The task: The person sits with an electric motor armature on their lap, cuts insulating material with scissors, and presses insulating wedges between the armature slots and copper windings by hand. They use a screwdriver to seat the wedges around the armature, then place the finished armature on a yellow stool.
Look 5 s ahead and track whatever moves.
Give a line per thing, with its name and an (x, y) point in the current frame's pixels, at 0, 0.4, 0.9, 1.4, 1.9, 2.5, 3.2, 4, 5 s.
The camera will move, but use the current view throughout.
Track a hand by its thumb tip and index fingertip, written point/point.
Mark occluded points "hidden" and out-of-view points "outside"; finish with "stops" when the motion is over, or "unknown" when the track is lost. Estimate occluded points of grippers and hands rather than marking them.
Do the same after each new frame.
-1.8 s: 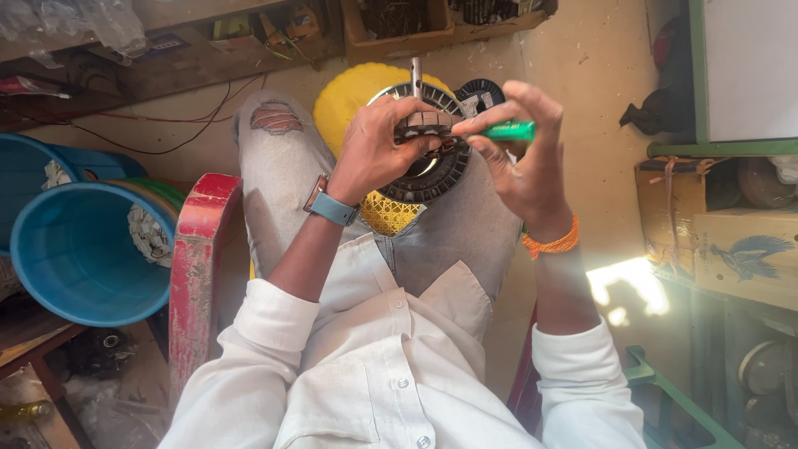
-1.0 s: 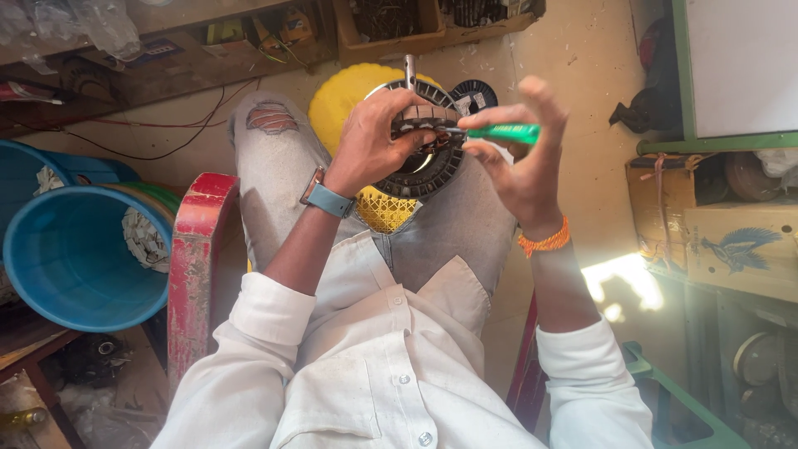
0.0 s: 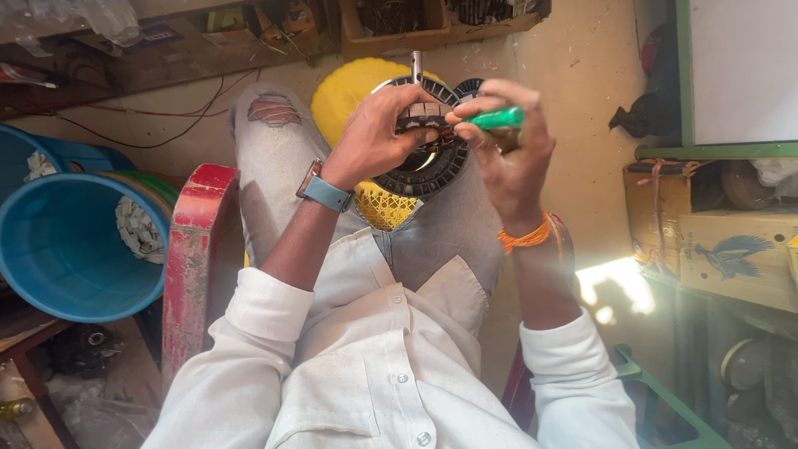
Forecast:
green-handled screwdriver: (486, 120) (500, 134) (471, 109) (451, 122) (549, 142) (509, 115) (492, 114) (510, 117) (502, 128)
left hand: (435, 136)/(429, 113) (423, 148)/(419, 97) (424, 126)/(421, 95) (420, 120)/(422, 94) (426, 132)/(422, 100) (425, 134)/(426, 101) (425, 131)/(416, 106) (425, 133)/(419, 98) (427, 131)/(422, 105)
right hand: (461, 128)/(493, 89) (479, 132)/(490, 115) (449, 116)/(464, 97) (426, 121)/(439, 108) (542, 134)/(546, 120) (494, 109)/(502, 96) (468, 108)/(475, 102) (503, 110)/(507, 99) (478, 125)/(481, 114)

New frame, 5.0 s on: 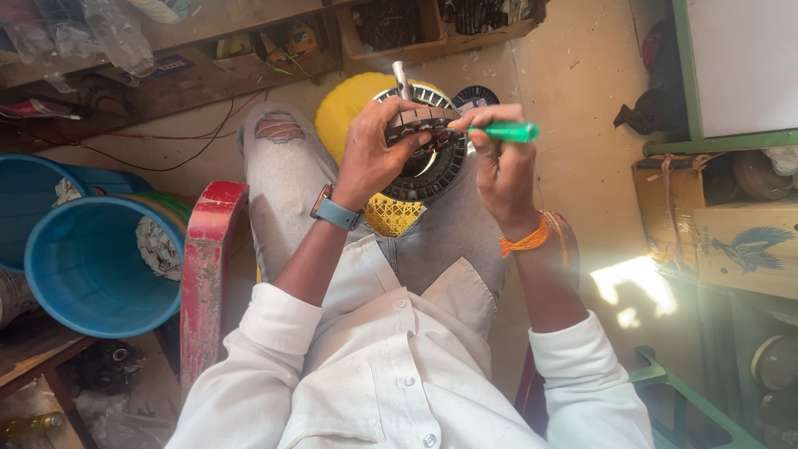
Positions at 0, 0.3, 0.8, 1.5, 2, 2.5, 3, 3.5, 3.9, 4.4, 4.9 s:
green-handled screwdriver: (496, 131) (509, 128) (498, 121) (478, 116) (516, 136) (499, 125) (482, 125) (485, 128) (518, 128) (502, 123) (492, 136)
right hand: (472, 129)/(476, 118) (501, 127)/(496, 115) (486, 120)/(484, 107) (453, 124)/(457, 109) (505, 133)/(502, 122) (486, 123)/(483, 112) (460, 126)/(463, 112) (461, 131)/(459, 117) (514, 125)/(503, 113) (491, 119)/(483, 108) (471, 133)/(469, 122)

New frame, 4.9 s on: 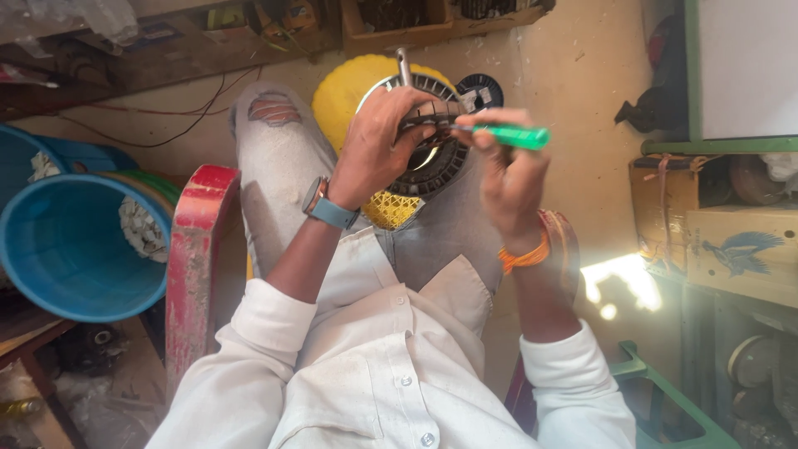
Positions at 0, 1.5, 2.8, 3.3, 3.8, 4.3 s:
green-handled screwdriver: (501, 133) (491, 120) (482, 106) (464, 129) (487, 124) (483, 125)
right hand: (479, 129)/(477, 116) (474, 126)/(471, 117) (454, 115)/(458, 92) (437, 128)/(443, 113) (467, 123)/(464, 111) (461, 128)/(460, 109)

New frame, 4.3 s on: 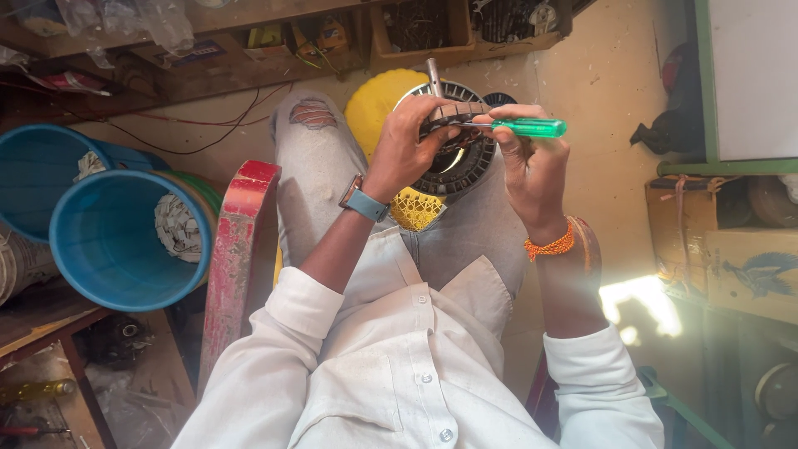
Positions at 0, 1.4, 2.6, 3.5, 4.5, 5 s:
copper-wound motor armature with shaft: (450, 117) (454, 119) (455, 118) (460, 121) (450, 121) (455, 159)
green-handled screwdriver: (516, 126) (475, 184) (503, 174) (558, 178) (544, 178) (551, 176)
left hand: (460, 127)/(459, 100) (459, 134)/(463, 96) (459, 136)/(466, 101) (465, 135)/(465, 106) (447, 142)/(446, 103) (442, 183)/(456, 135)
right hand: (496, 128)/(494, 112) (460, 173)/(465, 159) (485, 163)/(494, 150) (542, 172)/(541, 165) (536, 175)/(530, 167) (549, 173)/(543, 161)

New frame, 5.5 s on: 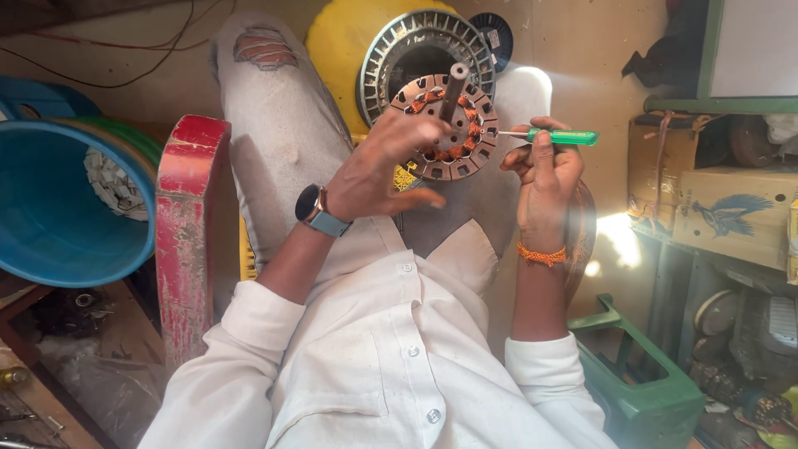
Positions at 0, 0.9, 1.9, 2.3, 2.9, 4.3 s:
green-handled screwdriver: (549, 136) (570, 166) (677, 139) (534, 105) (532, 112) (557, 93)
left hand: (434, 199)/(437, 123) (337, 95)/(340, 84) (343, 96)/(343, 74) (343, 105)/(342, 83) (344, 109)/(341, 91) (349, 111)/(346, 93)
right hand: (547, 132)/(539, 121) (586, 167)/(565, 153) (676, 133)/(665, 117) (541, 110)/(545, 91) (529, 127)/(540, 104) (554, 113)/(560, 86)

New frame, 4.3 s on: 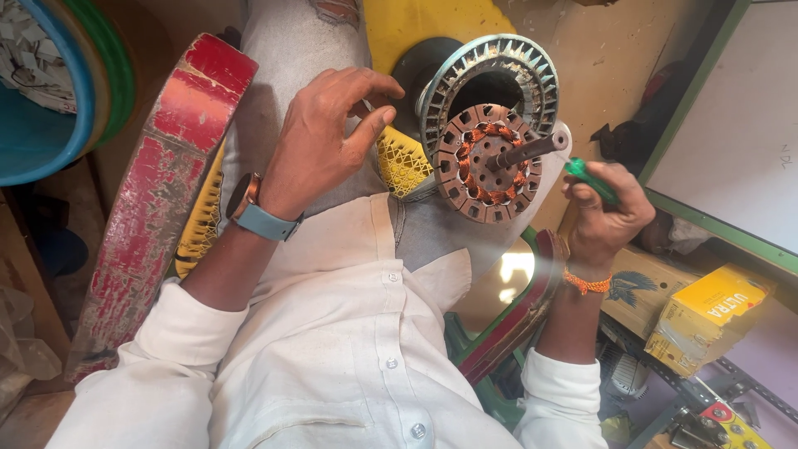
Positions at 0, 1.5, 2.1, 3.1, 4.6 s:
green-handled screwdriver: (583, 173) (559, 172) (538, 159) (625, 138) hidden
left hand: (390, 114)/(393, 93) (482, 117)/(488, 93) (438, 115)/(442, 93) (480, 117)/(482, 101) (453, 100)/(483, 107)
right hand: (576, 192)/(587, 167) (556, 186)/(567, 163) (538, 174)/(549, 154) (637, 170)/(624, 140) (519, 260)/(554, 207)

